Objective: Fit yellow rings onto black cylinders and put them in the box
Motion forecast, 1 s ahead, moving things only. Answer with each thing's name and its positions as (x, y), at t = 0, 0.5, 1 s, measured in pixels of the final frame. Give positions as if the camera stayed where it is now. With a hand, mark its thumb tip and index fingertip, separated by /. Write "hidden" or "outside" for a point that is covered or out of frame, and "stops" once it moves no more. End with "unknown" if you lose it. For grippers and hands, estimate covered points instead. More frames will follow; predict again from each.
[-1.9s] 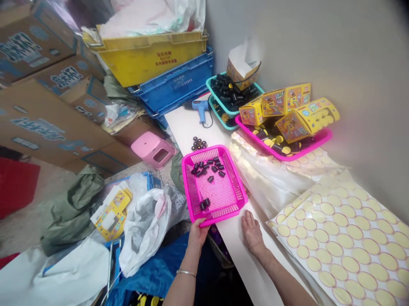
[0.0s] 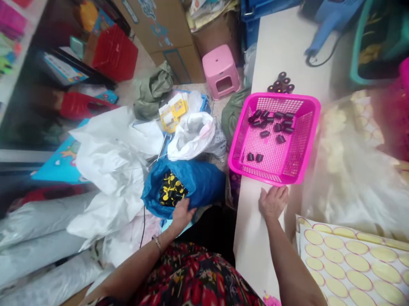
left hand: (196, 209)/(192, 202) (184, 206)/(179, 197) (157, 189)/(136, 186)
right hand: (263, 190)/(276, 185) (262, 193)/(280, 186) (240, 194)/(249, 184)

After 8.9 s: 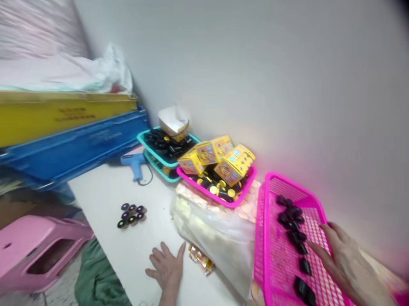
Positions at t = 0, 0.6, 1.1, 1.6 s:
right hand: (311, 245)/(319, 234) (177, 154)/(175, 153) (177, 142)/(177, 140) (176, 152)/(173, 148)

